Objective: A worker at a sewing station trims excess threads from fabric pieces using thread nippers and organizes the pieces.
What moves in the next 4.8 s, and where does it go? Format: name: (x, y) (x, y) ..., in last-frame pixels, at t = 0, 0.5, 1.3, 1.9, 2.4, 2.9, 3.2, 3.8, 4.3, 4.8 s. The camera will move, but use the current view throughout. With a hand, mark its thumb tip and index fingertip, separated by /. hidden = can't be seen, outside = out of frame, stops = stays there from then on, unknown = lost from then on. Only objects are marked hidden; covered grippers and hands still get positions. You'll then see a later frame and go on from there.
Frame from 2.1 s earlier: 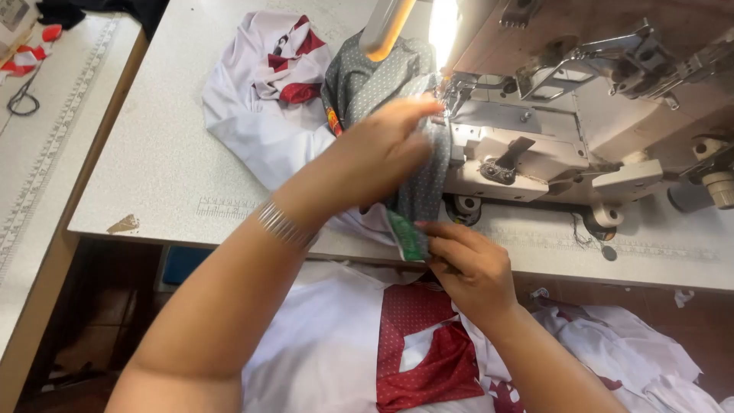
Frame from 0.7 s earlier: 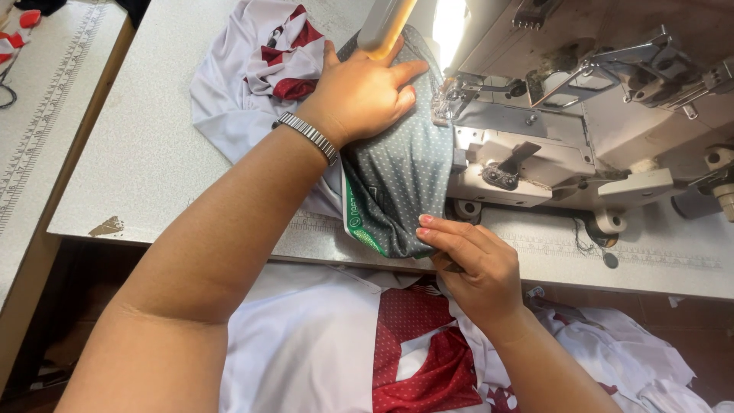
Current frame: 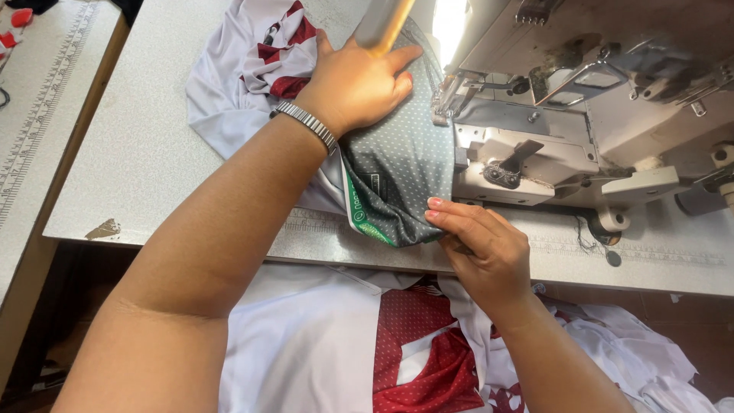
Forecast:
white and grey dotted jersey with red collar: (344, 138) (340, 116) (294, 140) (313, 148) (336, 182) (341, 186) (334, 185) (326, 139) (307, 143) (297, 158)
dark metal thread nippers: hidden hidden (455, 130) (443, 142) (683, 75) (449, 384) (451, 365) (462, 250) (470, 157) (451, 131)
left hand: (405, 74)/(418, 49) (396, 38)/outside (190, 185)/(187, 175) (255, 219)/(242, 236) (428, 104)/(413, 109) (367, 326)/(384, 341) (375, 307)/(383, 323) (380, 195)/(393, 217) (226, 188)/(210, 191) (231, 198)/(197, 236)
right hand: (448, 224)/(429, 218) (462, 183)/(440, 173) (435, 153)/(424, 148) (406, 166)/(399, 149) (541, 101)/(573, 99) (445, 351)/(424, 349) (447, 332)/(425, 329) (442, 223)/(435, 224) (451, 167)/(445, 162) (403, 151)/(396, 139)

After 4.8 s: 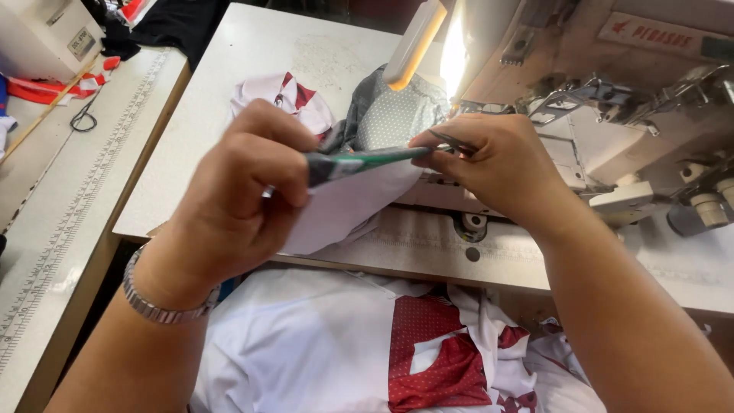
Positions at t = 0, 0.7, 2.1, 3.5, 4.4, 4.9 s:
white and grey dotted jersey with red collar: (344, 155) (365, 164) (354, 143) (347, 170) (363, 195) (354, 186)
dark metal thread nippers: (454, 143) (589, 201) hidden (454, 165) (460, 387) (466, 334)
left hand: (308, 171)/(294, 186) (395, 181)/(416, 152) (398, 186)/(409, 205) (287, 237)/(236, 175) (385, 313)/(397, 323) (390, 268)/(399, 280)
right hand: (418, 159)/(413, 150) (541, 165)/(531, 188) (456, 219)/(448, 214) (403, 181)/(395, 167) (467, 354)/(435, 346) (456, 311)/(438, 303)

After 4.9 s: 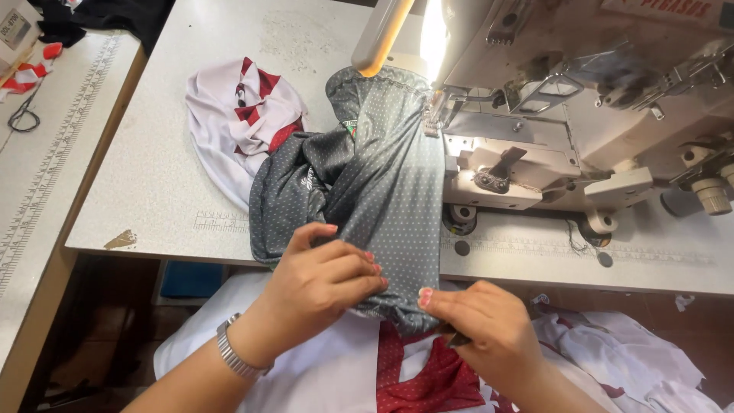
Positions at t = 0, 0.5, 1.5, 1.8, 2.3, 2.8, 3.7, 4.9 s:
white and grey dotted jersey with red collar: (330, 184) (331, 154) (307, 154) (319, 166) (327, 182) (319, 154) (326, 168) (311, 153)
dark metal thread nippers: (454, 336) hidden hidden (457, 316) (454, 351) (458, 279) (463, 178) (474, 207)
left hand: (371, 272)/(382, 284) (375, 195)/(389, 216) (423, 323)/(362, 293) (386, 228)/(400, 233) (377, 273)/(380, 283) (401, 215)/(393, 222) (391, 324)/(388, 339) (447, 190)/(422, 148)
right hand: (443, 311)/(425, 305) (436, 240)/(432, 232) (422, 202)/(412, 189) (441, 284)/(423, 276) (435, 318)/(418, 317) (431, 249)/(423, 248) (466, 191)/(469, 170) (479, 224)/(481, 202)

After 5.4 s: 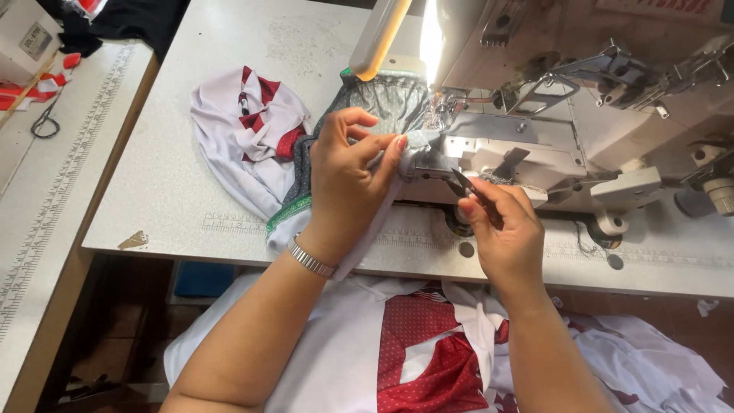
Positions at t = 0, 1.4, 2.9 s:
white and grey dotted jersey with red collar: (307, 155) (327, 172) (334, 169)
dark metal thread nippers: (471, 192) (462, 233) (469, 242)
left hand: (398, 139)/(395, 142) (446, 231)/(445, 172) (414, 93)/(414, 82)
right hand: (462, 201)/(474, 181) (421, 239)/(440, 256) (424, 246)/(438, 249)

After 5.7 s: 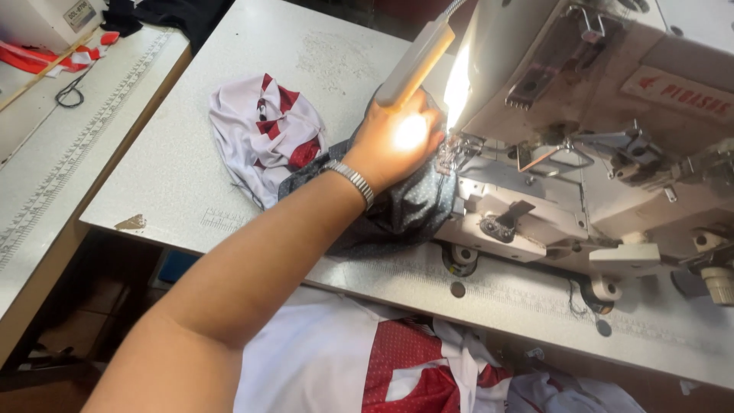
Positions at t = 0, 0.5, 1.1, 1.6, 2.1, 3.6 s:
white and grey dotted jersey with red collar: (327, 172) (326, 164) (316, 176) (279, 198) (281, 184) (284, 187)
dark metal thread nippers: hidden hidden hidden (404, 250) (397, 233) (407, 260)
left hand: (437, 139)/(429, 128) (429, 125)/(431, 121) (314, 157)/(296, 149) (347, 259)/(358, 262) (344, 252)/(354, 251) (321, 240)/(323, 250)

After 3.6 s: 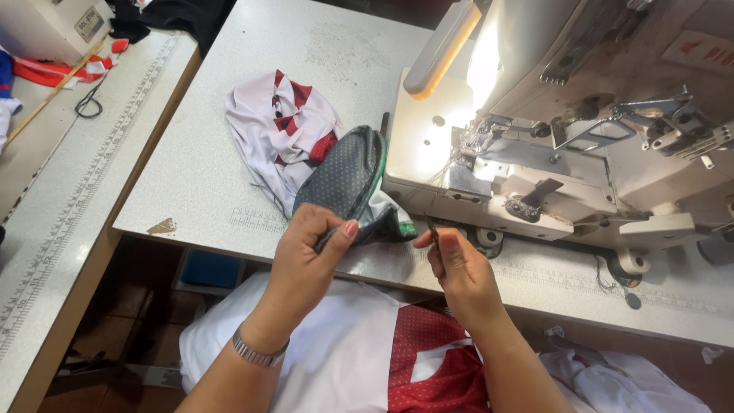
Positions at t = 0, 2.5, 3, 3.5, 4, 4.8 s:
white and grey dotted jersey with red collar: (319, 166) (329, 411) stops
dark metal thread nippers: (435, 237) hidden hidden hidden outside (588, 197)
white and grey dotted jersey with red trim: hidden outside outside (658, 357) (394, 173) (208, 201)
left hand: (350, 222)/(351, 232) (354, 111)/(331, 99) (398, 281)/(410, 221) (733, 219)/(692, 188) outside outside

